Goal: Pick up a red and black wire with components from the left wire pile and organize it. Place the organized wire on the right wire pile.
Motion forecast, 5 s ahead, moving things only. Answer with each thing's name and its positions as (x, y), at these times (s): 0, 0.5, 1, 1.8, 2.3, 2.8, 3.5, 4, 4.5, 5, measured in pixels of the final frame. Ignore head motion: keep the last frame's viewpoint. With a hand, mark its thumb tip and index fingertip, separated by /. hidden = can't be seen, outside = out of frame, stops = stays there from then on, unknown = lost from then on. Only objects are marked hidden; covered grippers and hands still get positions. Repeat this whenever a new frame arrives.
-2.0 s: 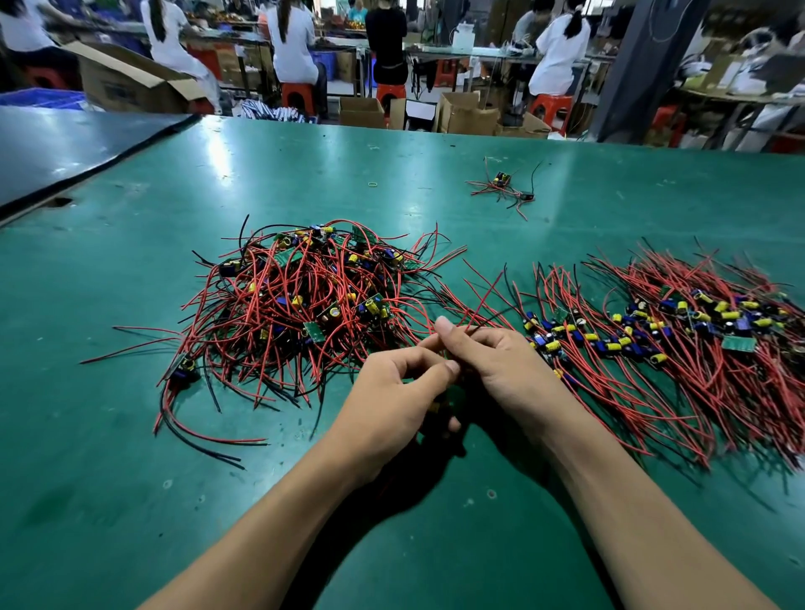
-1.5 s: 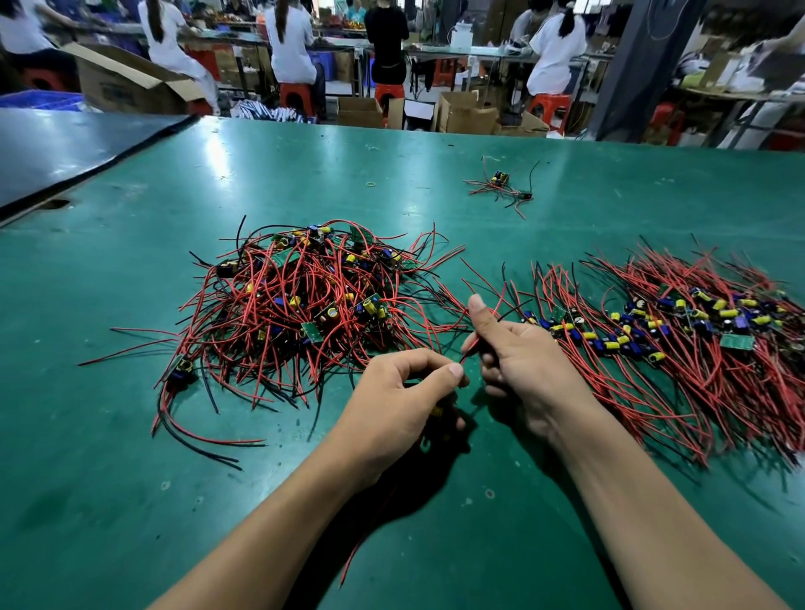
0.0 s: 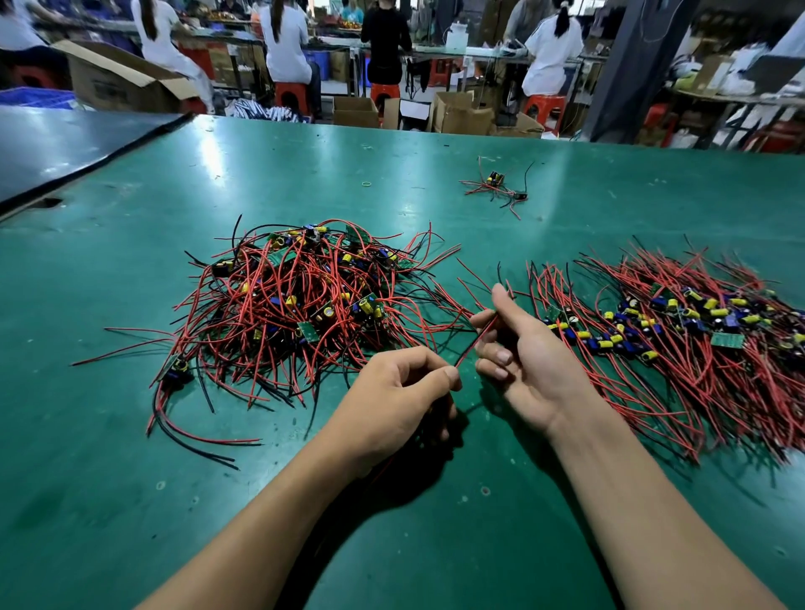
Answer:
small circuit board with red and black wires: (430, 418) (426, 409) (426, 414) (420, 374) (418, 351) (423, 328) (496, 327) (510, 335) (510, 335) (542, 326)
small circuit board with red and black wires: (369, 307) (369, 307) (369, 307) (369, 307) (369, 307) (373, 311) (380, 316) (379, 316) (367, 302) (416, 325)
small circuit board with red and black wires: hidden hidden hidden hidden hidden hidden hidden hidden (393, 310) (465, 367)
left hand: (452, 370)/(453, 388) (449, 366)/(449, 383) (451, 373)/(451, 389) (411, 309)/(446, 338) (350, 282)/(425, 311) (346, 279)/(414, 296) (379, 333)/(371, 303) (376, 338)/(370, 303) (378, 311)/(354, 299) (428, 332)/(407, 336)
right hand: (491, 285)/(474, 322) (463, 303)/(448, 330) (512, 286)/(512, 313) (541, 261)/(470, 297) (486, 280)/(457, 305) (426, 334)/(434, 318) (465, 324)/(469, 319) (478, 332)/(485, 322) (475, 340)/(495, 298) (525, 309)/(535, 300)

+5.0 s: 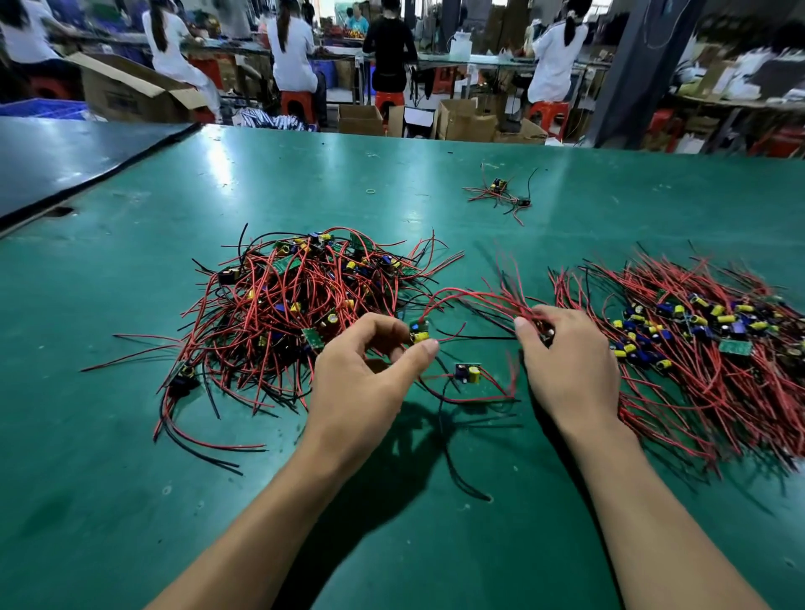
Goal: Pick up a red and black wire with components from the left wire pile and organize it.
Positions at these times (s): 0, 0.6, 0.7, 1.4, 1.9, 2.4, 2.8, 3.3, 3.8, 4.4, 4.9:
small circuit board with red and black wires: (418, 332) (371, 304) (429, 343) (405, 334) (386, 337) (390, 344) stops
small circuit board with red and black wires: (467, 374) (444, 364) (457, 373) (496, 427) (496, 427) (445, 425) (404, 367) (398, 354) (415, 376) (427, 402) (436, 410)
left hand: (430, 339)/(409, 342) (398, 316)/(378, 319) (442, 353)/(426, 344) (416, 337)/(402, 346) (389, 340)/(378, 321) (491, 428)/(452, 413) (435, 346)/(428, 360) (428, 333)/(417, 338) (427, 338)/(446, 343) (433, 384)/(426, 387) (455, 389)/(442, 392)
right hand: (528, 316)/(538, 307) (468, 338)/(463, 342) unknown

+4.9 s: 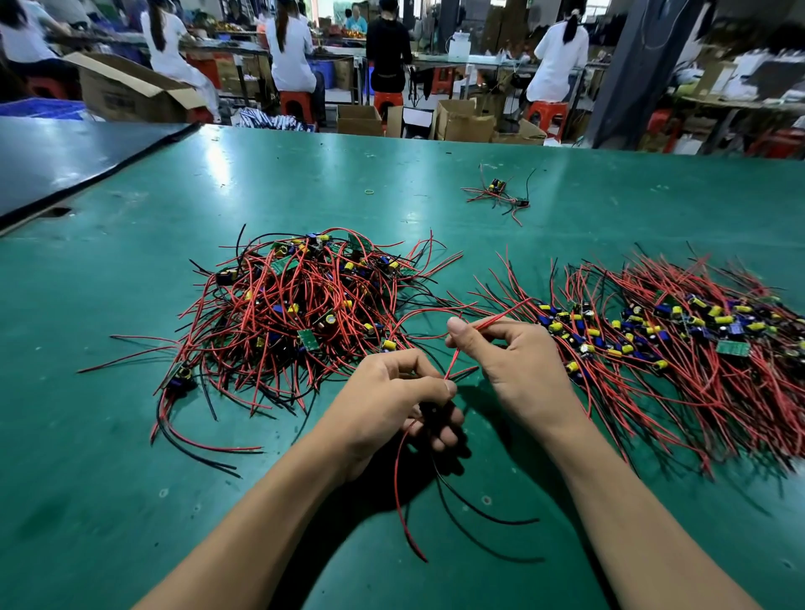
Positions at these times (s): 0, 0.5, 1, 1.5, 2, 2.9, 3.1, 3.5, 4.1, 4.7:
left hand: (452, 391)/(440, 395) (443, 371)/(449, 381) (453, 375)/(448, 384) (437, 383)/(431, 395) (446, 379)/(440, 386) (440, 371)/(440, 381) (440, 371)/(441, 383) (445, 378)/(446, 391) (453, 389)/(444, 399) (449, 382)/(443, 392)
right hand: (450, 318)/(450, 344) (440, 329)/(434, 350) (439, 325)/(443, 364) (424, 352)/(423, 382) (455, 324)/(439, 355) (433, 343)/(417, 382) (434, 343)/(415, 367) (423, 350)/(421, 380) (475, 316)/(478, 346) (488, 295)/(459, 333)

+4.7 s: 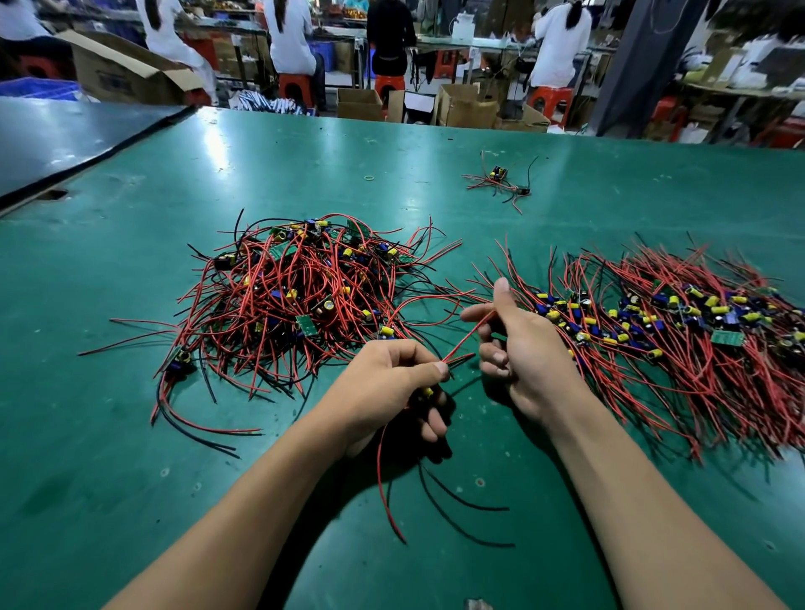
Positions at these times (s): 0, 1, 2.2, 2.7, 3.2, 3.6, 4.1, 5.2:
small circuit board with red and black wires: (425, 394) (425, 398) (419, 315) (457, 313) (456, 351) (445, 372) (433, 378) (436, 396)
left hand: (446, 368)/(440, 378) (451, 373)/(443, 382) (404, 305)/(395, 309) (425, 354)/(441, 316) (453, 351)/(465, 353) (457, 346)/(472, 360) (451, 343)/(460, 362) (448, 366)/(455, 382)
right hand: (487, 283)/(457, 320) (496, 283)/(477, 325) (431, 306)/(433, 338) (473, 290)/(463, 324) (443, 310)/(455, 334) (438, 324)/(453, 324) (429, 329)/(410, 334) (427, 336)/(412, 351)

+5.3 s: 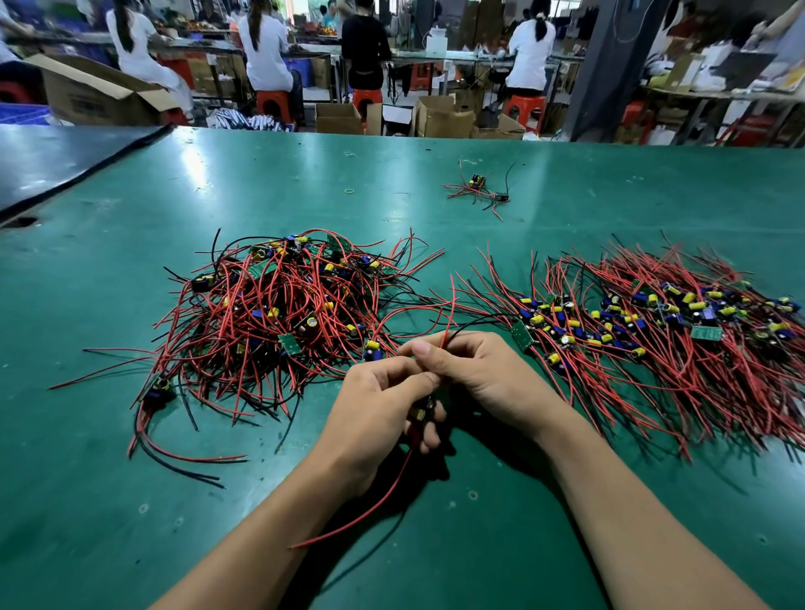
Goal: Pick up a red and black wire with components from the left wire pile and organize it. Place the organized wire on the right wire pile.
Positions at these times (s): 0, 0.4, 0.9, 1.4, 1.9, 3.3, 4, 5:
small circuit board with red and black wires: (372, 350) (372, 350) (372, 350) (372, 350) (372, 350) hidden (380, 361) (413, 379)
small circuit board with red and black wires: (423, 410) (426, 415) (425, 410) (423, 410) (416, 402) (441, 307) (506, 317) hidden
left hand: (436, 376)/(442, 394) (440, 377)/(441, 393) (436, 375)/(446, 387) (440, 378)/(446, 395) (438, 370)/(442, 385) (384, 315)/(412, 317) (393, 356)/(386, 338) (421, 359)/(421, 362)
right hand: (415, 344)/(402, 358) (464, 312)/(468, 339) (422, 331)/(419, 359) (469, 310)/(463, 337) (499, 286)/(478, 326) (432, 323)/(448, 309) (479, 316)/(488, 296) (419, 341)/(414, 341)

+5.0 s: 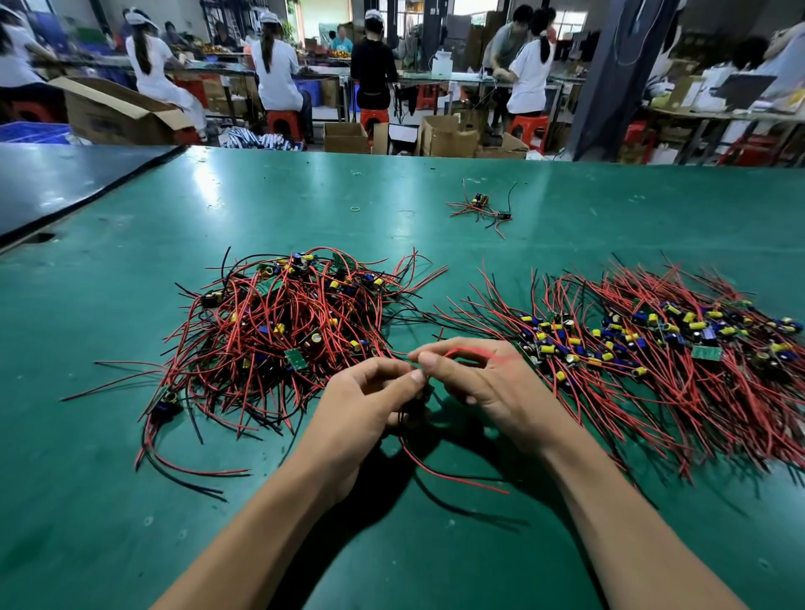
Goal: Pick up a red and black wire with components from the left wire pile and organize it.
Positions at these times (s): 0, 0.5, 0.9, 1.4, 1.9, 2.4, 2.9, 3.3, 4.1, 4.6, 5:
small circuit board with red and black wires: (413, 396) (401, 405) (420, 424) (418, 425) (415, 421) (422, 435) (413, 437) (416, 442) (412, 433) (396, 369) (399, 346)
left hand: (421, 377)/(421, 379) (425, 387)/(432, 401) (435, 381)/(441, 399) (427, 388)/(434, 398) (440, 389)/(434, 394) (447, 391)/(451, 408) (436, 387)/(436, 414) (441, 393)/(441, 420) (442, 392)/(444, 417) (374, 327)/(383, 338) (369, 330)/(370, 344)
right hand: (419, 359)/(414, 359) (429, 347)/(433, 378) (431, 353)/(442, 373) (410, 352)/(394, 369) (446, 328)/(431, 362) (460, 315)/(426, 361) (456, 325)/(446, 346) (480, 321)/(483, 346) (480, 309)/(448, 351) (402, 389)/(406, 405) (414, 355)/(401, 333)

